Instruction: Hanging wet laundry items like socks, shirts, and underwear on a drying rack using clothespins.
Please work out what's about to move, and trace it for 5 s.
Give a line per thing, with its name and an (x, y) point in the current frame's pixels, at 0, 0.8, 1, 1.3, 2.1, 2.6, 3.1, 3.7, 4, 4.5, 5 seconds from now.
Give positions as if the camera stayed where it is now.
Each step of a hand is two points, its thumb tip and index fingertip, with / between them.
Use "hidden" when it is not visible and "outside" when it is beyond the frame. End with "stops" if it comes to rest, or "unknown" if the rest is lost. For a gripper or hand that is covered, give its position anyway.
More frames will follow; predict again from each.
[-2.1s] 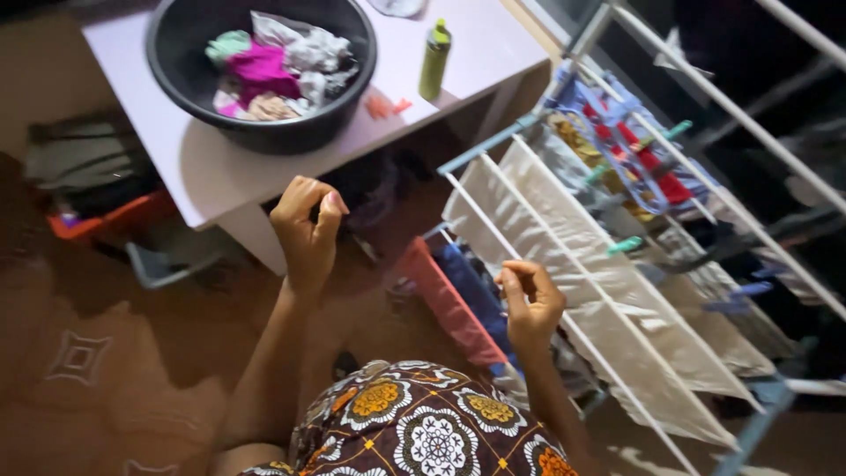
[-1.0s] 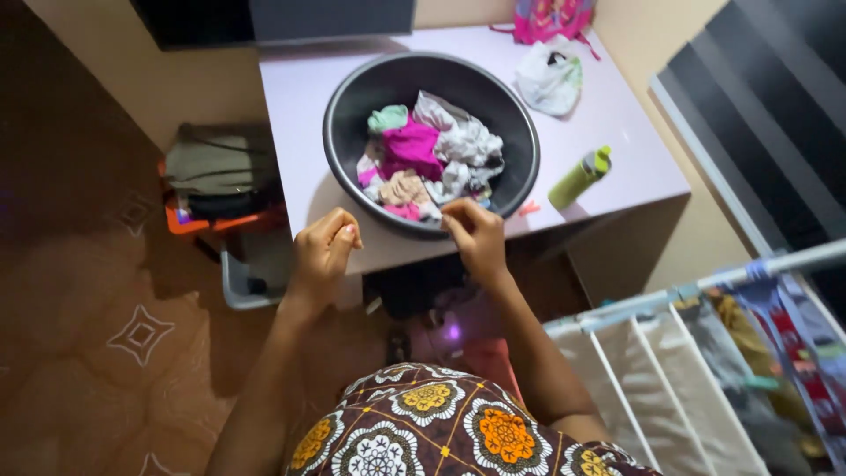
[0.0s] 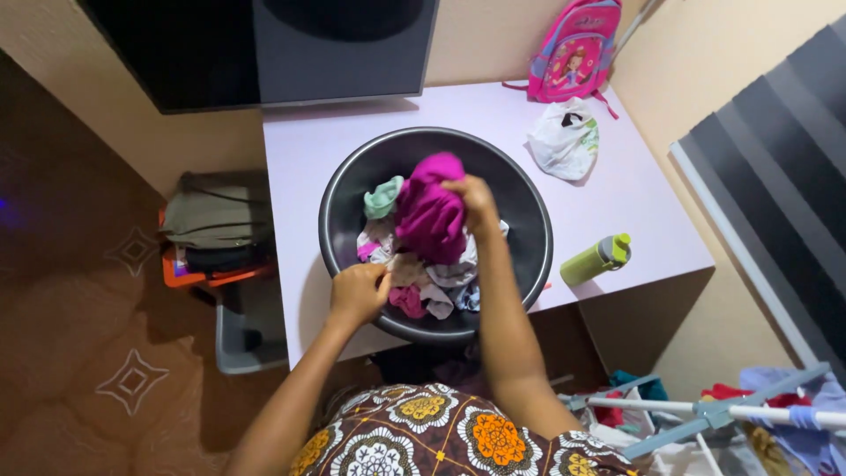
magenta garment: (432, 209) (363, 239) (389, 289) (423, 306) (390, 317) (382, 352) outside outside outside outside outside
left hand: (390, 275)/(384, 278) (386, 288)/(389, 262) (378, 300)/(389, 260) (380, 322)/(409, 250) (348, 290)/(385, 279) (329, 351)/(350, 334) outside/(316, 448) outside outside outside outside
right hand: (443, 187)/(441, 185) (422, 273)/(403, 265) (462, 241)/(417, 230) (458, 258)/(449, 225) (411, 304)/(401, 261) (438, 299)/(430, 279) outside/(317, 467) outside outside (375, 428)/(366, 416) (387, 423)/(390, 415)

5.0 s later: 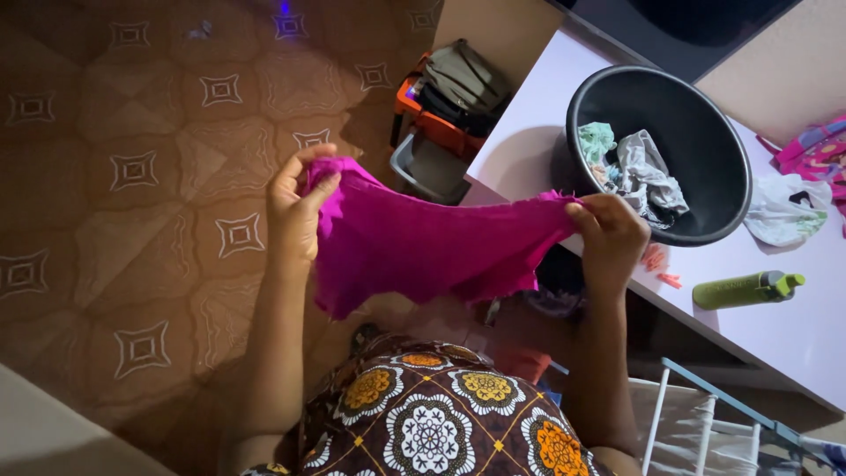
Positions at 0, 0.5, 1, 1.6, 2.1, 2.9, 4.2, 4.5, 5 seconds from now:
magenta garment: (430, 243) (429, 236) (435, 231) (474, 233) (495, 263) (524, 306) outside outside outside
left hand: (343, 176)/(337, 155) (338, 163)/(348, 131) (350, 164)/(335, 139) (480, 230)/(465, 181) (465, 247)/(477, 228) (488, 232)/(498, 224) outside outside outside
right hand: (574, 203)/(580, 199) (584, 204)/(582, 203) (595, 200)/(589, 199) (509, 227)/(519, 171) (587, 237)/(585, 219) (640, 327)/(670, 311) outside outside outside

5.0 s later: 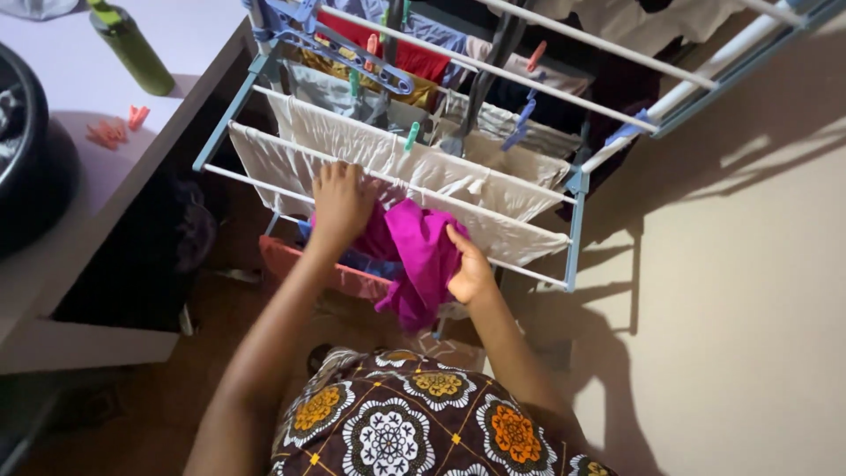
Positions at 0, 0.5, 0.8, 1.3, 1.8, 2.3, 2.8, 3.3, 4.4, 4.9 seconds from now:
magenta garment: (414, 254) (384, 252) (388, 264) (383, 260) (364, 281) (355, 264) (378, 275) (381, 274) (369, 252) (356, 261)
left hand: (373, 186)/(357, 180) (388, 262)/(390, 245) (376, 231)/(376, 246) (301, 204)/(313, 204) (278, 214)/(288, 214) (175, 197)/(177, 197) (246, 202)/(254, 206) (224, 191)/(229, 189) (175, 158)/(167, 165) (189, 193)/(178, 191)
right hand: (452, 228)/(437, 223) (448, 234)/(424, 226) (459, 233)/(440, 226) (463, 251)/(468, 241) (474, 285)/(490, 262) (559, 280)/(557, 274) (538, 287)/(545, 287) (570, 277)/(575, 277) (610, 269)/(620, 272) (551, 270)/(554, 266)

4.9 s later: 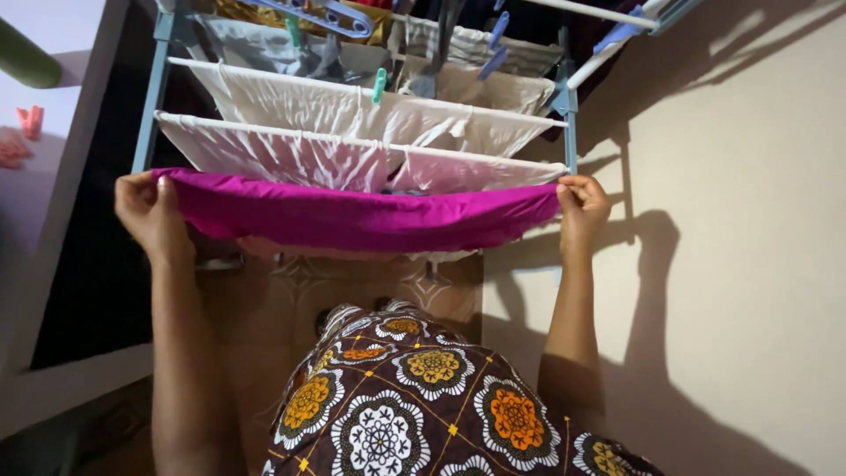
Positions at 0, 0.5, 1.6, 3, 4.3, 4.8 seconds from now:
magenta garment: (364, 214) (354, 219) (358, 223) (350, 235) (349, 237) (359, 229)
left hand: (165, 178)/(153, 178) (153, 181)/(132, 174) (215, 203)/(179, 195) (220, 209)/(215, 203) (156, 210)/(154, 210) outside/(11, 367)
right hand: (559, 185)/(562, 179) (550, 193)/(550, 188) (511, 228)/(521, 223) (502, 219)/(507, 223) (524, 211)/(528, 216) (345, 217)/(350, 215)

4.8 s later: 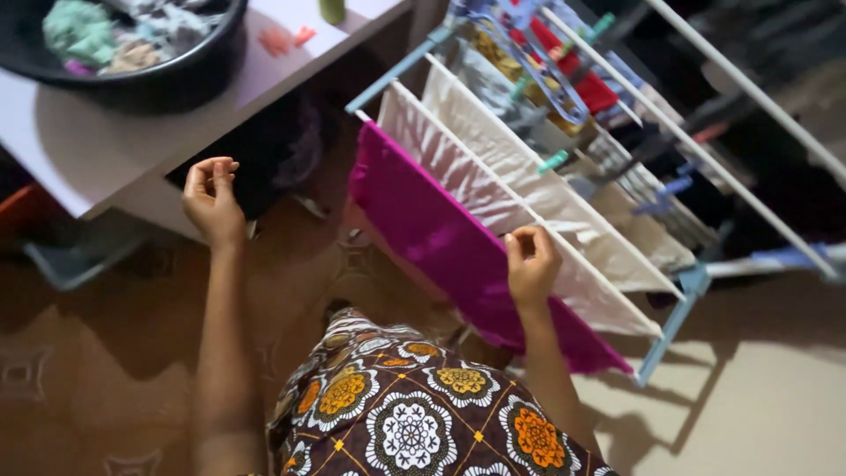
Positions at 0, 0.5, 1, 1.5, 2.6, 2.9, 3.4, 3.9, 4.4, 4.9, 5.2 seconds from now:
blue swivel hanger arm: (545, 73) (545, 73) (545, 73) (545, 73) (545, 73) (545, 73) (545, 73) (528, 70) (467, 41) outside outside
left hand: (220, 160)/(228, 162) (84, 201)/(101, 205) (14, 170)/(38, 178) outside/(20, 83) (238, 42)/(237, 18) (259, 67)/(262, 45) (294, 40)/(292, 33) (286, 32)/(288, 29) (286, 47)/(285, 37) (285, 45)/(283, 36) (282, 42)/(279, 33)
right hand: (511, 234)/(517, 236) (348, 209)/(354, 208) (262, 173)/(267, 172) (161, 84)/(167, 75) (329, 53)/(335, 50) (500, 88)/(520, 80) (542, 103)/(571, 95) (554, 94)/(577, 95) (468, 101)/(483, 108) (335, 43)/(347, 30) (302, 10)/outside

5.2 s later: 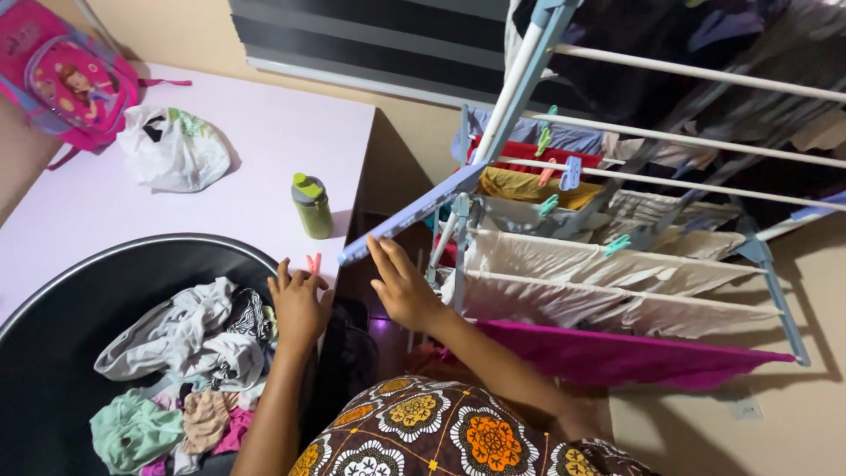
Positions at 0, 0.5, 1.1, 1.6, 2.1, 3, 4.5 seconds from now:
white garment with zebra-print waistband: (178, 328) (178, 328) (178, 328) (195, 311) (226, 301) (406, 243) (423, 224)
blue swivel hanger arm: (412, 214) (391, 173) (422, 169) stops
left hand: (330, 293)/(322, 288) (326, 296)/(322, 292) (333, 295)/(325, 284) (261, 331)/(198, 307) (176, 297)/(188, 289) (352, 305)/(360, 277) (337, 172)/(347, 167)
right hand: (372, 282)/(370, 238) (341, 237)/(329, 190) (323, 265)/(318, 245) (291, 323)/(286, 320) (293, 324)/(288, 319) (360, 268)/(358, 261) (540, 199)/(548, 183)

